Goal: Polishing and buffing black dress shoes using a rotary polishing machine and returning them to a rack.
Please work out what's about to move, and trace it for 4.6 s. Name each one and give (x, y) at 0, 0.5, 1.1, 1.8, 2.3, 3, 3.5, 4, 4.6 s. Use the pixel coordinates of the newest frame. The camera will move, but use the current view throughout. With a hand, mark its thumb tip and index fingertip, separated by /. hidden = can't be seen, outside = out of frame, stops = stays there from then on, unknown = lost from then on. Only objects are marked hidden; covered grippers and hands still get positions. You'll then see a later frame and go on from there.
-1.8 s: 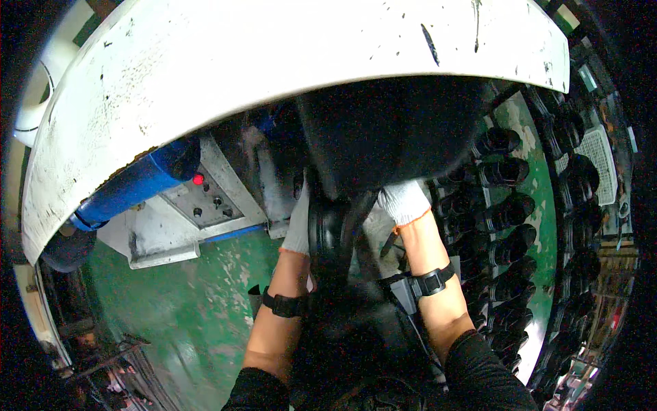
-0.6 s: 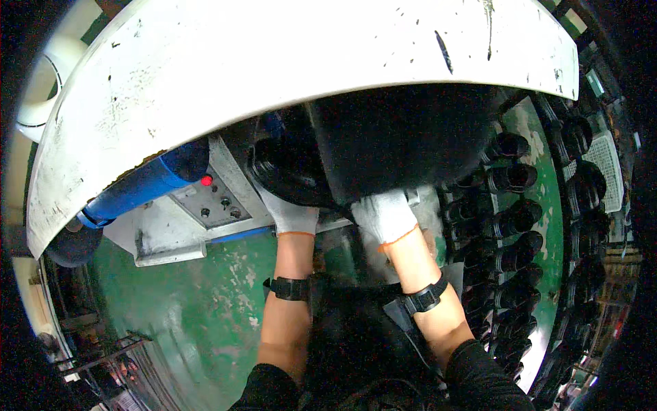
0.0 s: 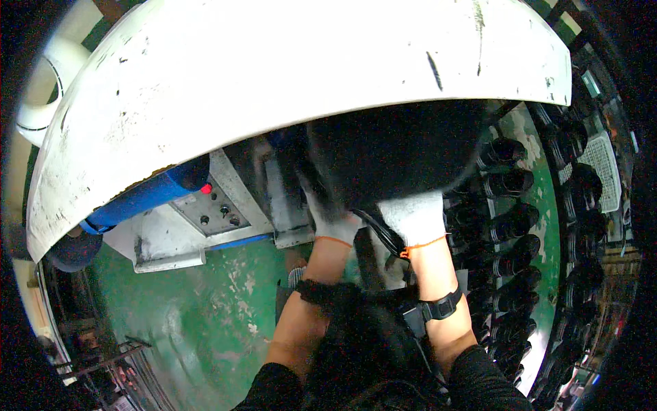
black dress shoe: (361, 211) (422, 213) (389, 223) (471, 305) hidden hidden hidden hidden hidden
black dress shoe: hidden hidden hidden hidden hidden hidden outside (399, 290) (355, 227)
left hand: (305, 168)/(327, 144) (382, 169)/(392, 156) (352, 191)/(357, 163) (420, 243)/(509, 253) (576, 363)/(581, 367) (540, 352)/(543, 353) (502, 359)/(508, 358) (354, 264)/(398, 247) (306, 173)/(339, 161)
right hand: (378, 177)/(383, 147) (434, 181)/(439, 190) (369, 242)/(382, 229) (437, 387)/(448, 372) unknown

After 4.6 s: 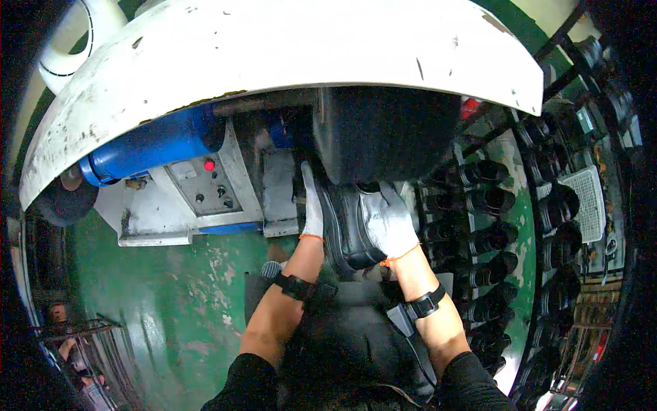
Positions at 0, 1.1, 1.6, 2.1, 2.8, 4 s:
black dress shoe: (347, 218) (335, 207) (338, 235) (348, 211) (317, 189) (402, 196)
left hand: (310, 161)/(340, 158) (294, 158)/(315, 160) (309, 156)/(324, 156) (353, 183)/(356, 170) (306, 162)/(319, 149) (348, 169)/(371, 155)
right hand: (376, 198)/(368, 184) (361, 188)/(359, 169) (375, 170)/(365, 157) (397, 183)/(397, 163) (365, 198)/(360, 172) (412, 177)/(413, 157)

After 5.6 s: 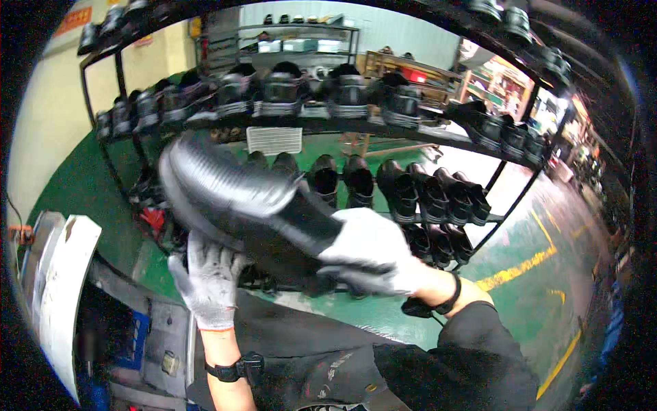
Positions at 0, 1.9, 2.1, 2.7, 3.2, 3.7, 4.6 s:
black dress shoe: hidden (182, 348) (171, 346) (171, 356) (169, 361) (187, 358) (162, 342)
left hand: (175, 264)/(197, 233) (155, 363)/(158, 340) (141, 359)/(146, 337) (140, 363)/(147, 352) (138, 369)/(141, 358) (133, 361)/(141, 353) (134, 348)/(133, 334)
right hand: (328, 274)/(325, 259) (188, 342)/(180, 340) (155, 322)/(150, 336) (145, 325)/(141, 330) (167, 341)/(167, 340) (165, 325)/(154, 317) (150, 305)/(146, 308)

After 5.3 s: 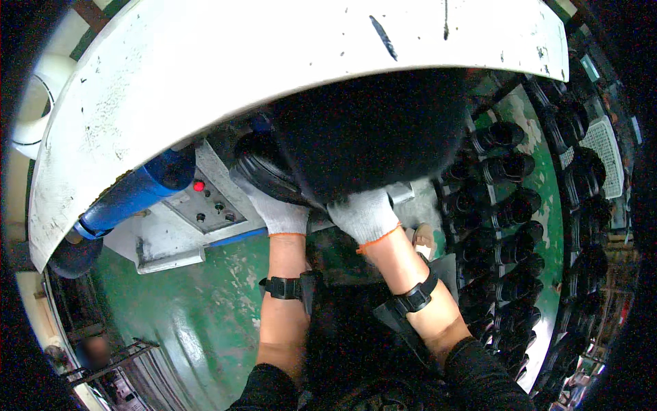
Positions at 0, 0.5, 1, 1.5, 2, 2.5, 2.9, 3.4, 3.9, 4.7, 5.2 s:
black dress shoe: (282, 175) (372, 207) (406, 193) (373, 202) (392, 226) (482, 314) hidden hidden hidden hidden hidden
left hand: (252, 170)/(262, 140) (302, 165)/(318, 147) (389, 167)/(382, 145) (315, 175)/(337, 154) (338, 183)/(404, 173) (453, 273)/(538, 259) unknown
right hand: (322, 190)/(318, 162) (361, 163)/(364, 129) (418, 175)/(427, 180) (359, 195)/(366, 176) (440, 244)/(403, 209) (456, 396)/(459, 387) unknown

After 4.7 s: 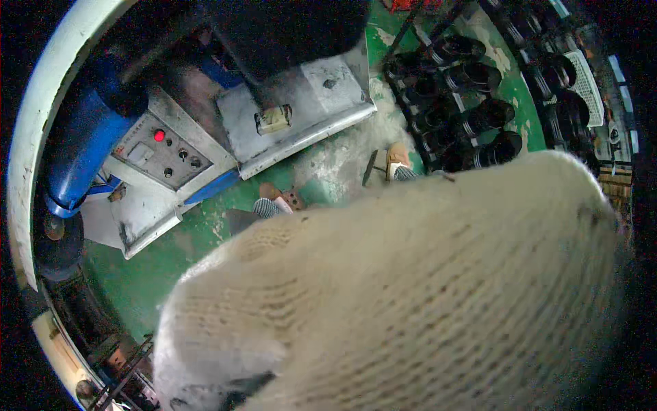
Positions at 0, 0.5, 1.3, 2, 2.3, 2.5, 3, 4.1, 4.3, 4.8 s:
left hand: (356, 249)/(357, 244) (375, 237)/(376, 221) (460, 308)/(477, 287) (323, 361)/(312, 352) (317, 340)/(293, 304) outside/(222, 400) outside (406, 111)/(410, 71) (395, 160)/(398, 137) (479, 245)/(493, 219)
right hand: (454, 280)/(381, 247) (548, 335)/(542, 299) (482, 273)/(457, 279) (450, 228)/(439, 221) (466, 283)/(458, 274) (493, 318)/(482, 311) outside (596, 311)/(611, 310) unknown

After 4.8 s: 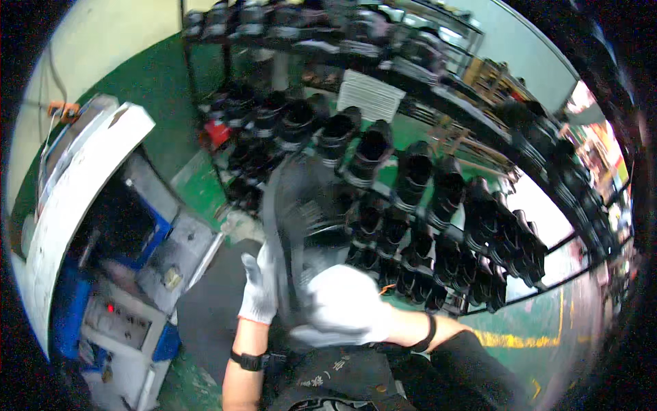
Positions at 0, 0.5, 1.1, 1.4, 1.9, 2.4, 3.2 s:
black dress shoe: (306, 236) (155, 271) (136, 255) (144, 254) (142, 258) (167, 264) (149, 256)
left hand: (249, 255)/(272, 235) (160, 281)/(171, 255) (134, 256)/(145, 245) unknown
right hand: (311, 318)/(314, 304) (198, 273)/(188, 260) (173, 242)/(167, 240) (165, 240)/(162, 236) (170, 241)/(167, 236) (200, 224)/(199, 218) (181, 230)/(174, 232)

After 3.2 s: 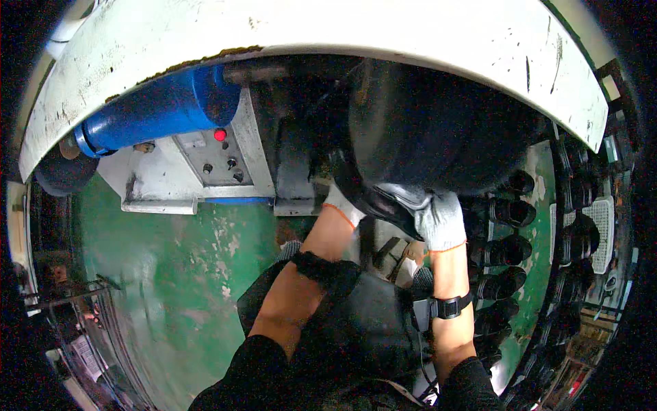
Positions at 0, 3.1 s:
left hand: (367, 151)/(384, 142) (537, 403)/(548, 394)

